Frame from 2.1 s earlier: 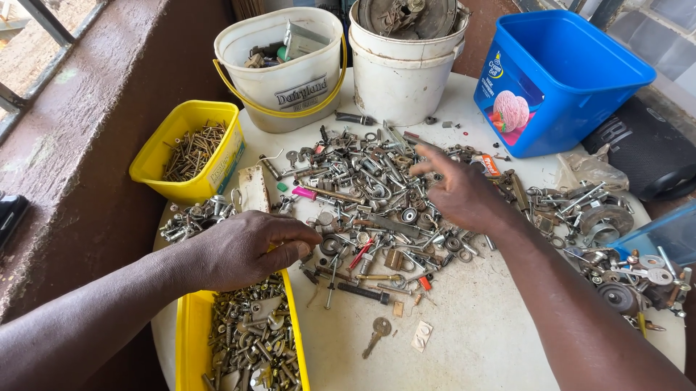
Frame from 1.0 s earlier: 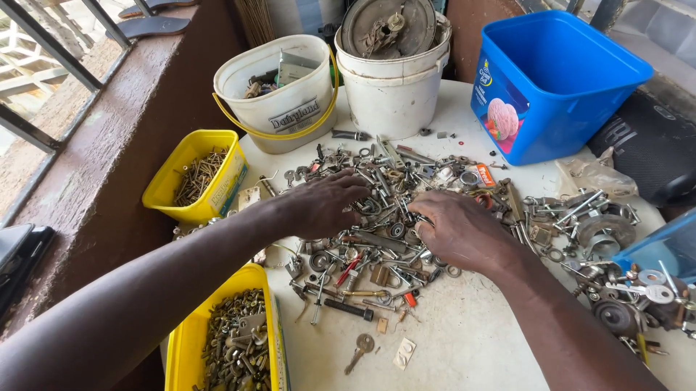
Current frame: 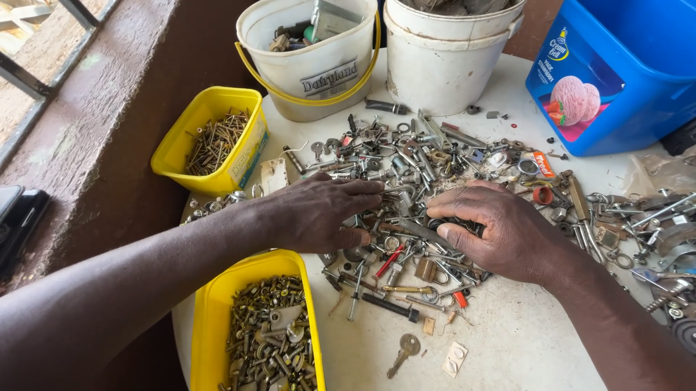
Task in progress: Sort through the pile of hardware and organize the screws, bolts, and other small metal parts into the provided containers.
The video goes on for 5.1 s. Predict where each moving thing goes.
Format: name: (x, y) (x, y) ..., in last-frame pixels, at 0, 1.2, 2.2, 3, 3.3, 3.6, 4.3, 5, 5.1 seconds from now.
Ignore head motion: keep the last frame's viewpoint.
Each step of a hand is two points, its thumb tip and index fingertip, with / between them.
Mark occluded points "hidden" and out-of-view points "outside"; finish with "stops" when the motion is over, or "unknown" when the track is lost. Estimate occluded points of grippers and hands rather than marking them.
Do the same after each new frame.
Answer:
pile of mixed metal hardware: (408, 206) (415, 192) (421, 195) (424, 193) stops
left hand: (374, 237)/(385, 197) (359, 229)/(378, 202) (357, 229)/(378, 194) (362, 225)/(378, 198) stops
right hand: (439, 227)/(425, 211) (406, 216)/(424, 179) (392, 264)/(420, 199) (408, 232)/(454, 192) (451, 198)/(498, 169) (458, 184)/(497, 182) (443, 200)/(500, 175) (442, 197)/(487, 172) (465, 181)/(514, 162)

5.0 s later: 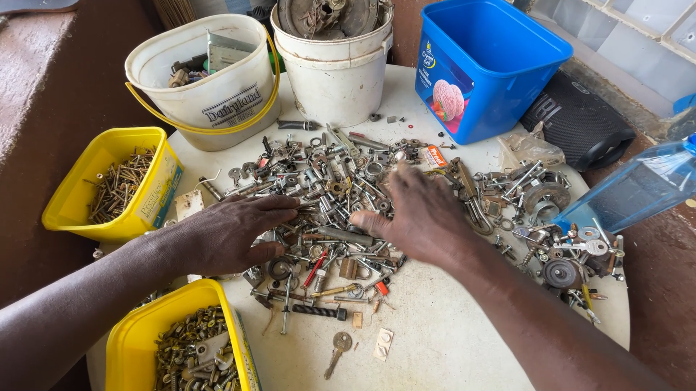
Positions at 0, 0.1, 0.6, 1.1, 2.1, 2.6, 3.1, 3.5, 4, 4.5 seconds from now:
flat rusty metal bar: (465, 180) (465, 180) (465, 180) (461, 182) (453, 184) (433, 190) (420, 187) (418, 180) (419, 167) (419, 167)
left hand: (284, 245)/(297, 215) (283, 245)/(297, 215) (284, 245)/(298, 214) (283, 243)/(297, 213) (280, 238)/(295, 211) (282, 240)/(298, 214) (282, 239)/(300, 214) (283, 234)/(297, 209) (292, 231)/(309, 198) (300, 222)/(308, 192)
right hand: (350, 208)/(391, 177) (368, 189)/(413, 164) (347, 212)/(383, 180) (434, 163)/(445, 167) (452, 164)/(451, 158) (437, 172)/(434, 162) (436, 178)/(421, 176) (449, 171)/(433, 167) (432, 196)/(436, 194) (445, 182)/(446, 182)

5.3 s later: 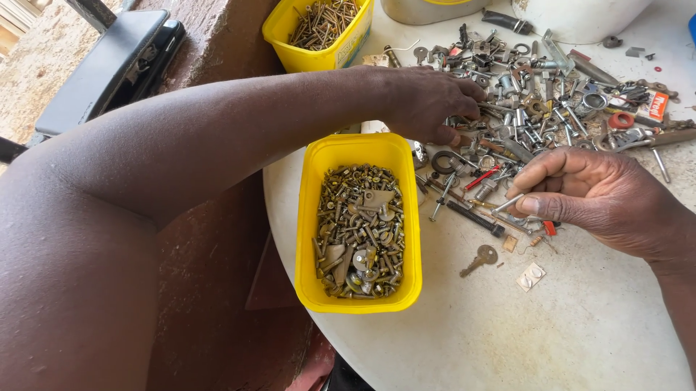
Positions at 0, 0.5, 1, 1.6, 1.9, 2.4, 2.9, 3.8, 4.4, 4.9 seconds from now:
thin silver bolt: (507, 204) (515, 200) outside hidden hidden hidden hidden hidden hidden hidden
short metal screw: hidden hidden hidden hidden hidden hidden hidden hidden outside (475, 215)
left hand: (464, 142)/(482, 115) (467, 142)/(485, 114) (461, 137)/(480, 108) (463, 132)/(481, 110) (460, 131)/(479, 111) (473, 135)/(491, 106) (460, 132)/(488, 104) (462, 130)/(482, 111) (465, 134)/(486, 106) (486, 136)/(495, 110)
right hand: (525, 208)/(513, 191) (533, 205)/(522, 180) outside outside outside (486, 237)/(494, 225) outside outside outside (470, 224)/(468, 209)

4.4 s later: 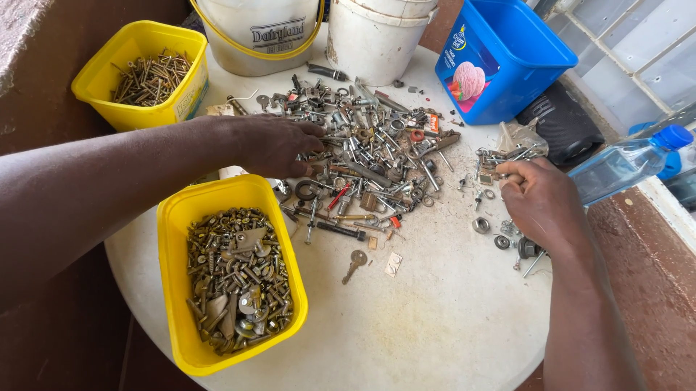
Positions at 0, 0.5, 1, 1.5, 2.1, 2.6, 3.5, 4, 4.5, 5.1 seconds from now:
short metal screw: (502, 177) (330, 239) hidden hidden hidden hidden hidden hidden hidden hidden
left hand: (316, 171)/(327, 145) (331, 170)/(334, 147) (321, 166)/(333, 147) stops
right hand: (508, 180)/(497, 170) (328, 248)/(323, 236) (453, 181)/(463, 165) (430, 160)/(435, 157) (413, 171)/(440, 161) (434, 212)/(474, 205) (444, 187)/(482, 182) (426, 198)/(459, 181) (486, 182)/(481, 166) (464, 188)/(458, 172)

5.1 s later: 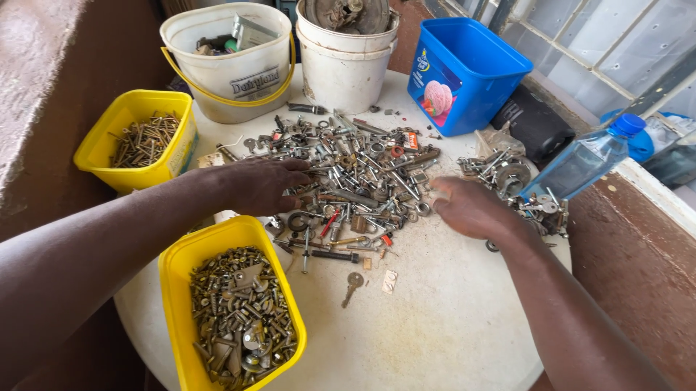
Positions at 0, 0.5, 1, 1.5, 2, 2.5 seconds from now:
left hand: (301, 201)/(311, 182) (298, 199)/(312, 181) (280, 199)/(309, 181) (287, 199)/(302, 190) (303, 177)/(302, 172) (290, 165)/(297, 163)
right hand: (440, 202)/(434, 186) (390, 227)/(378, 218) (381, 199)/(363, 197) (370, 179)/(361, 173) (365, 188)/(358, 183) (363, 205)/(338, 167)

